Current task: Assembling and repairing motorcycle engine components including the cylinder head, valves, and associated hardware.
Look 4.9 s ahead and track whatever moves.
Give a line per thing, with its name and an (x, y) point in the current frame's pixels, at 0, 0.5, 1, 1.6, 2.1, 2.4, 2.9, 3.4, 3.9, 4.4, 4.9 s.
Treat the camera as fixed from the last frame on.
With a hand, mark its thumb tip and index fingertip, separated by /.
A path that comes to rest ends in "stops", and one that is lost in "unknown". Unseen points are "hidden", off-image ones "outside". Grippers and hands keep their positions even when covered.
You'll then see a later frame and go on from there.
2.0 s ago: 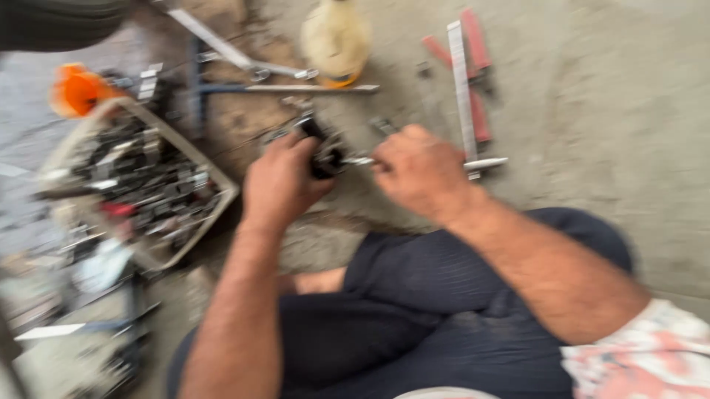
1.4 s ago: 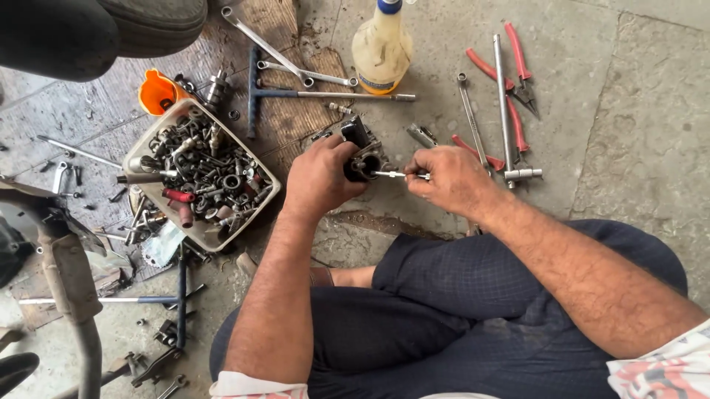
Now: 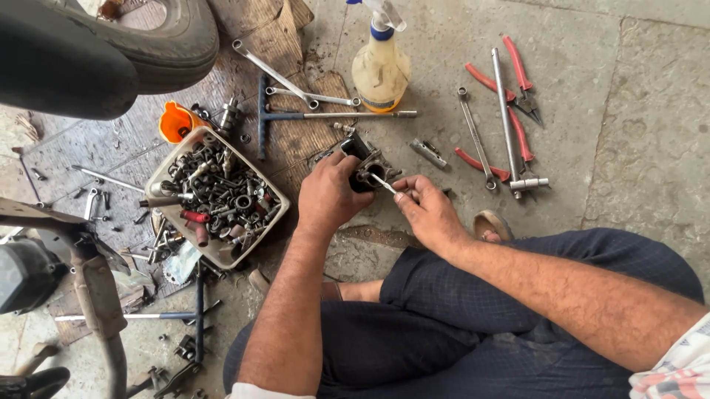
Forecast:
motorcycle cylinder head: (363, 165) (358, 161) (370, 157) (376, 159) (377, 156) (378, 156) (376, 162) (386, 171) (378, 169) (381, 171) (363, 174)
thin steel rod tool: (390, 188) (387, 178) (524, 106) (672, 11) outside outside (594, 23) (417, 152) (403, 165) (439, 165) (483, 79)
dark engine valve: hidden hidden (460, 200) (460, 200) (460, 200) (460, 200) (460, 200) (460, 200) (460, 200) (460, 200) (494, 82)
left hand: (368, 196)/(357, 166) (369, 191)/(357, 159) (378, 188)/(369, 157) (383, 190)/(371, 155) (384, 189)/(373, 154) (385, 187)/(372, 153) (383, 189)/(375, 162) (412, 204)/(413, 187) (409, 203)/(407, 187) (405, 229)/(396, 221) (403, 244)/(389, 226)
right hand: (397, 198)/(397, 189) (397, 189)/(396, 182) (499, 116)/(499, 107) (639, 36)/(637, 34) outside outside (575, 40)/(579, 34) (405, 166)/(424, 154) (400, 175)/(418, 157) (454, 173)/(461, 164) (488, 96)/(491, 89)

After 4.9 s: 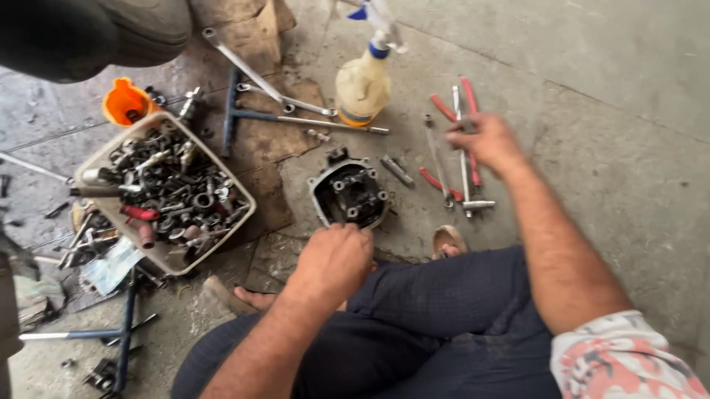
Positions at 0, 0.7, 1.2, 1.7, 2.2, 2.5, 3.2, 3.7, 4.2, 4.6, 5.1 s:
thin steel rod tool: (459, 124) (460, 124) (387, 191) (420, 163) (390, 138) (396, 150) stops
dark engine valve: (468, 129) (466, 131) (386, 209) (395, 237) (332, 187) (301, 156) (255, 166) (254, 158) (390, 215) (418, 177) (446, 150)
left hand: (373, 267)/(361, 249) (350, 242)/(333, 223) (386, 225)/(392, 208) (390, 253)/(393, 242) (342, 197)/(339, 196) (323, 167)/(330, 168) (289, 190)/(306, 171) (278, 175)/(288, 158) (370, 220)/(377, 207) (280, 183)/(275, 167) (287, 220)/(273, 198)
right hand: (449, 140)/(450, 135) (455, 151)/(457, 138) (387, 217)/(381, 200) (429, 178)/(425, 161) (408, 164)/(403, 153) (324, 176)/(325, 170) (138, 82)/(134, 60) (281, 119)/(281, 107) (393, 223)/(382, 202) (423, 168)/(413, 152) (430, 161)/(427, 147)

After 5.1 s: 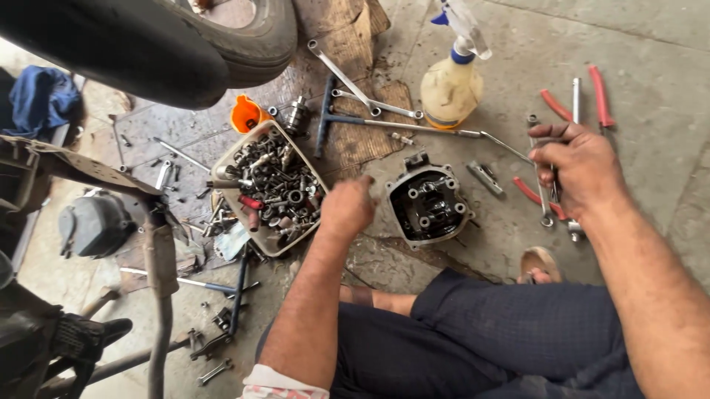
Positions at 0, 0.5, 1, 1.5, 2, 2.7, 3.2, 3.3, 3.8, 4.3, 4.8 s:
motorcycle cylinder head: (428, 205) (428, 205) (428, 205) (437, 205) (430, 206) (411, 206) stops
plastic tub of nuts and bolts: (270, 188) (272, 178) (247, 202) (246, 208) stops
dark engine valve: (549, 144) (528, 155) (546, 142) hidden hidden (465, 175) (467, 179) (467, 175) (450, 167) (469, 149) (460, 155)
small metal valve guide: hidden hidden hidden hidden hidden (437, 180) (409, 164) (408, 164) (422, 176) (439, 187) (456, 196)
left hand: (378, 205)/(368, 184) (318, 189)/(314, 183) (290, 230)/(290, 216) (434, 243)/(418, 185) (431, 229)/(411, 174) (430, 191)/(435, 163) (401, 161)/(406, 153) (398, 160)/(405, 150) (415, 175)/(426, 155) (435, 192)/(445, 173) (454, 203)/(462, 191)
right hand: (537, 152)/(535, 136) (514, 167)/(512, 148) (531, 154)/(529, 133) (503, 157)/(516, 156) (485, 174)/(499, 170) (453, 190)/(457, 186) (457, 161)/(447, 147) (461, 159)/(448, 143) (463, 145)/(456, 131) (478, 131)/(466, 119) (476, 134)/(463, 118)

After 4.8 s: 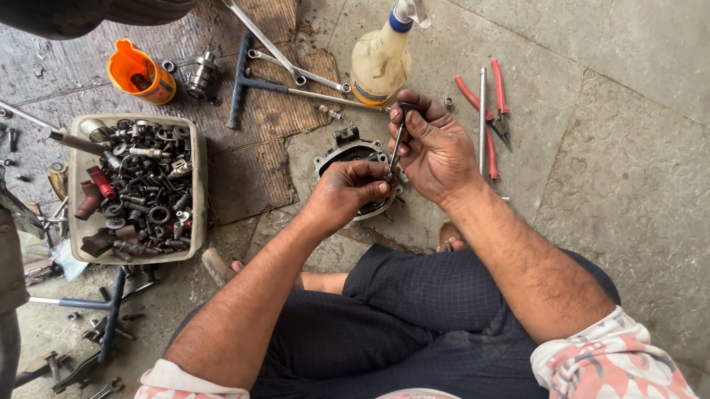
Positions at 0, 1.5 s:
dark engine valve: (399, 135) (396, 156)

